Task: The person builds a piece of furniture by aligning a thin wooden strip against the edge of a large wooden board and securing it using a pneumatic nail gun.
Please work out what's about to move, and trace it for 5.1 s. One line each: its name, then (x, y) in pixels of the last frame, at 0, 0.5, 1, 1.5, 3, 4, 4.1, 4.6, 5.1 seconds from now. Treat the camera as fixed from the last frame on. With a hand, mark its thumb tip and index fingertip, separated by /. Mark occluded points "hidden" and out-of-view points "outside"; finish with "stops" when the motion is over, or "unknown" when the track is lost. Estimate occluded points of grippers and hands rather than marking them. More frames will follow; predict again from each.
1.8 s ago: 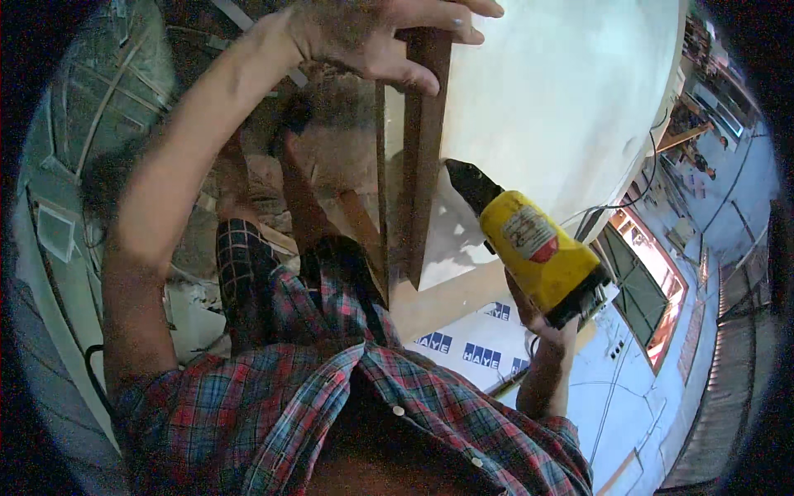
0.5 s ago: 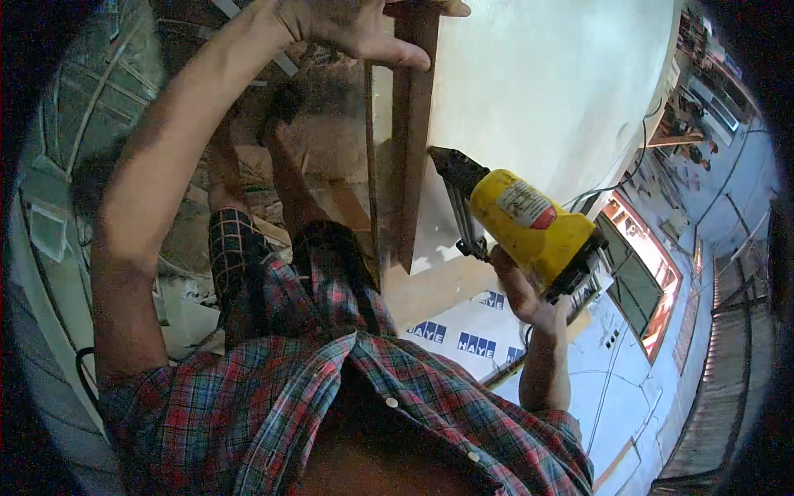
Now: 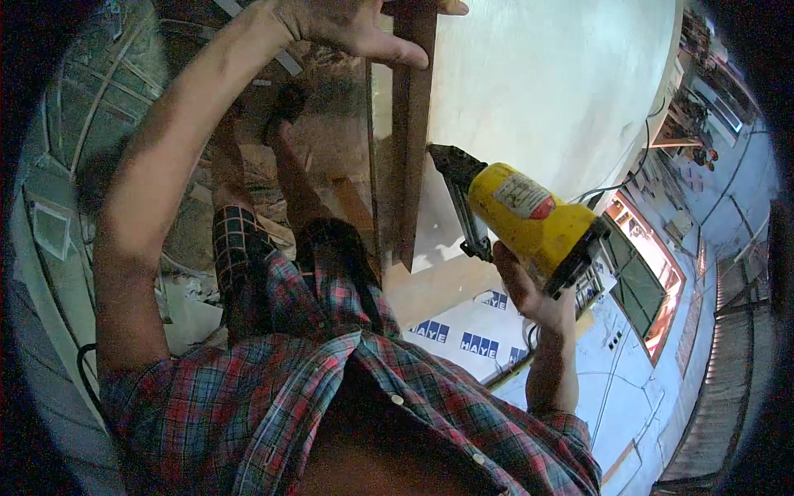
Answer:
yellow pneumatic nail gun: (521, 221) (503, 221) (506, 221) (550, 116) (579, 101) (565, 117) (559, 117) (547, 121) (543, 103)
left hand: (429, 70)/(445, 11) (421, 67)/(441, 8) (392, 65)/(429, 18) outside outside outside outside outside outside
right hand: (499, 262)/(499, 233) (483, 256)/(488, 233) (495, 245)/(502, 223) (535, 150)/(541, 127) (546, 146)/(550, 125) (546, 154)/(552, 117) (540, 154)/(546, 117) (534, 162)/(536, 129) (534, 150)/(533, 114)

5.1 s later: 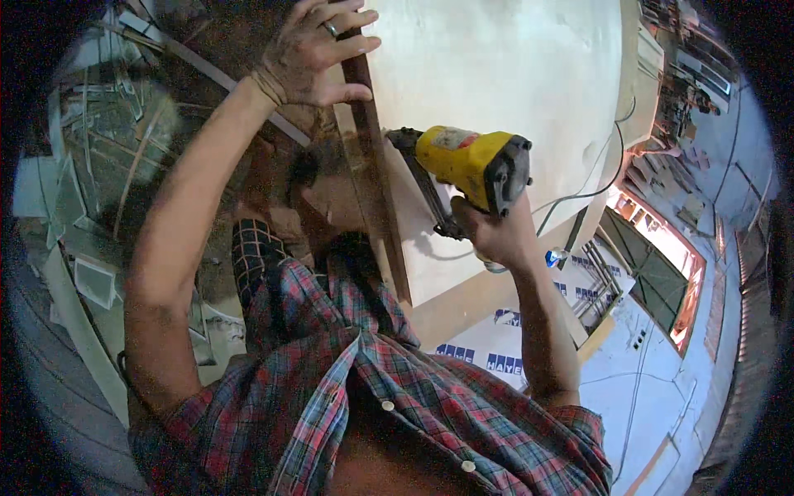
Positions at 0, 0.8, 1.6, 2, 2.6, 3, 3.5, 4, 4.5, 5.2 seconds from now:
yellow pneumatic nail gun: (462, 167) (474, 172) (396, 123) (367, 96) (419, 81) (472, 53) (375, 85) (368, 97) (505, 104) (487, 91)
left hand: (370, 92)/(375, 40) (354, 104)/(357, 65) outside outside outside outside outside outside (381, 6)/outside (369, 7)/outside
right hand: (458, 204)/(455, 178) (465, 201)/(474, 169) (408, 155)/(418, 67) (404, 127)/(397, 37) (404, 126)/(431, 38) (456, 83)/(469, 64) (398, 133)/(402, 30) (389, 152)/(401, 46) (472, 167)/(503, 101) (467, 131)/(478, 110)

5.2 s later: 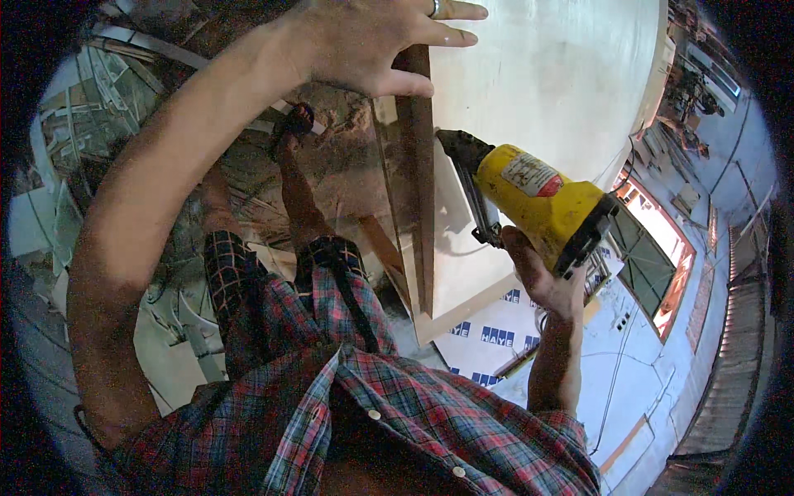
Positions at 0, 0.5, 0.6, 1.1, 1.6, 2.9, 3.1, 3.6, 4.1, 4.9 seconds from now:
yellow pneumatic nail gun: (527, 198) (520, 202) (520, 204) (513, 205) (500, 195) (489, 94) (602, 100) (558, 76) (532, 82) (522, 101)
left hand: (428, 91)/(464, 41) (428, 90)/(463, 38) (430, 91)/(466, 39) (422, 96)/(456, 42) (369, 139)/(383, 102) outside outside outside outside outside
right hand: (505, 238)/(516, 214) (504, 244)/(514, 221) (502, 247)/(511, 221) (495, 237)/(499, 217) (492, 223)/(495, 196) (524, 128)/(514, 20) (566, 157)/(576, 85) (544, 113)/(544, 82) (521, 114)/(525, 79) (514, 141)/(516, 98)

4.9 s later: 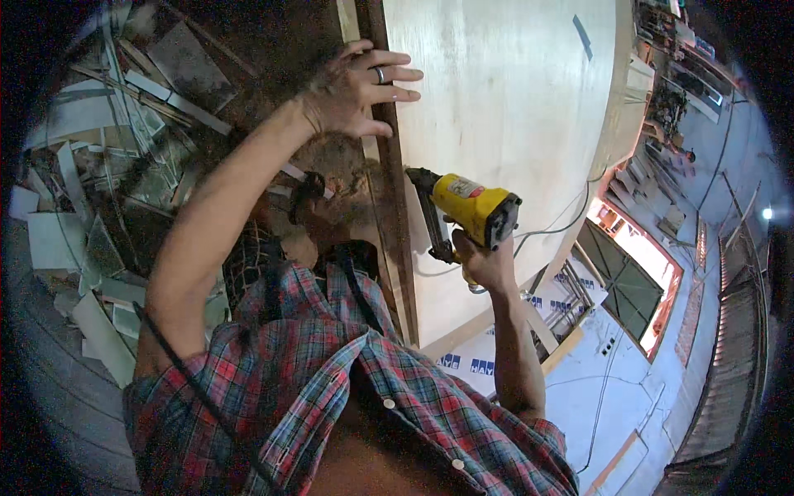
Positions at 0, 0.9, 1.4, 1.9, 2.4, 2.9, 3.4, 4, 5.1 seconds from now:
yellow pneumatic nail gun: (464, 208) (474, 167) (408, 175) (417, 172) (455, 148) (423, 134) (501, 120) (493, 118) (463, 116)
left hand: (379, 123)/(417, 93) (398, 66)/(418, 18) (400, 69)/(420, 25) (405, 66)/(422, 25) (401, 47)/(427, 15) (398, 37)/(429, 9) (401, 34)/(431, 5) (397, 33)/(428, 6) (361, 61)/(363, 10)
right hand: (458, 235)/(461, 206) (464, 199)/(473, 163) (431, 196)/(424, 124) (429, 206)/(444, 125) (452, 168)/(464, 110) (429, 172)/(446, 86) (483, 155)/(500, 124) (480, 149)/(483, 122) (459, 142)/(461, 125)

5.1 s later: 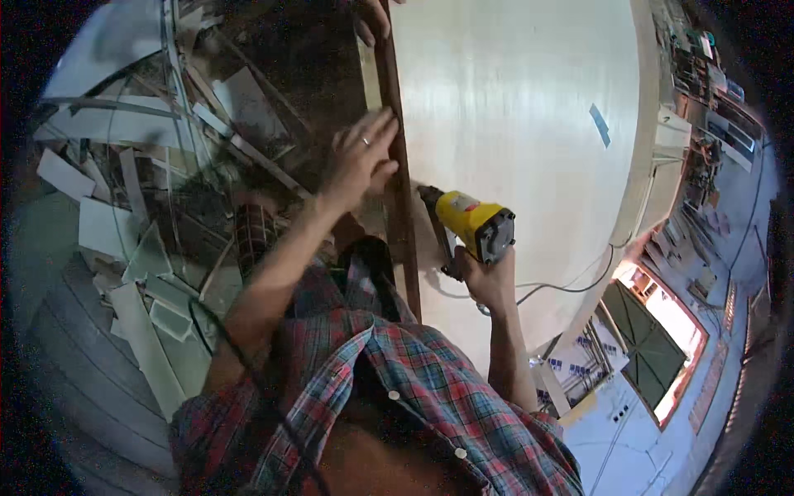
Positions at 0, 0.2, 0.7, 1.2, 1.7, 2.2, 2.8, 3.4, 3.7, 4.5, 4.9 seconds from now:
yellow pneumatic nail gun: (466, 221) (476, 189) (475, 149) (479, 140) (488, 140) (489, 141) (480, 142) (479, 151) (483, 157) (493, 100) (489, 90)
left hand: (392, 161)/(394, 118) (401, 183)/(407, 149) (412, 52)/(423, 20) (406, 66)/(422, 37) (407, 72)/(425, 40) (404, 69)/(428, 42) (399, 72)/(426, 42) (399, 73)/(424, 43) (398, 73)/(425, 44) (414, 71)/(432, 33) (397, 38)/(411, 2)
right hand: (460, 244)/(464, 228) (467, 217)/(472, 199) (458, 176)/(477, 144) (459, 163)/(466, 133) (467, 167)/(485, 139) (470, 170)/(482, 138) (462, 164)/(475, 134) (468, 180)/(473, 154) (472, 185)/(480, 155) (485, 120)/(487, 107) (484, 106)/(486, 93)

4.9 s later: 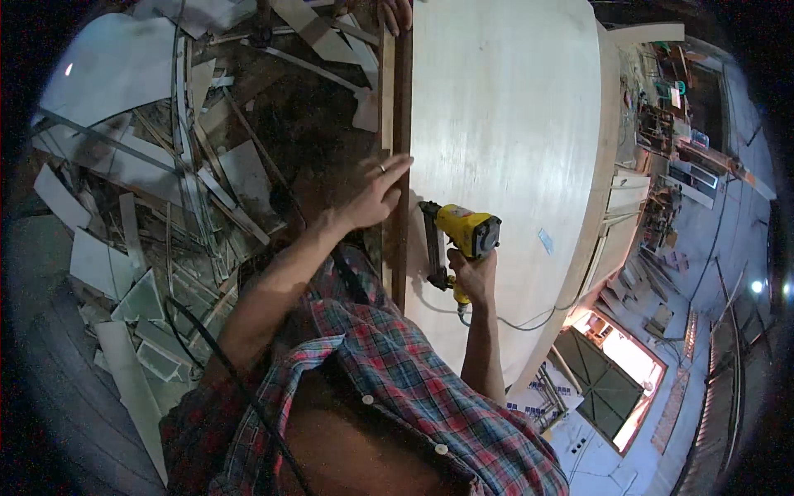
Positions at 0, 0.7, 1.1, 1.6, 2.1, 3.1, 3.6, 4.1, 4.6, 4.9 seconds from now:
yellow pneumatic nail gun: (459, 232) (460, 195) (456, 201) (457, 203) (457, 210) (444, 257) (442, 256) (439, 255) (452, 249) (458, 190)
left hand: (394, 183)/(410, 151) (400, 129)/(412, 98) (401, 130)/(415, 102) (404, 131)/(415, 101) (400, 122)/(418, 95) (380, 195)/(404, 164) (380, 185)/(402, 159) (376, 182)/(400, 161) (352, 121)/(364, 100) (387, 85)/(393, 61)
right hand: (453, 246)/(457, 233) (447, 220)/(455, 204) (445, 222)/(454, 204) (445, 223)/(449, 208) (448, 230)/(450, 212) (435, 277)/(441, 256) (433, 270)/(441, 254) (428, 271)/(440, 248) (442, 267)/(450, 248) (449, 209)/(455, 199)

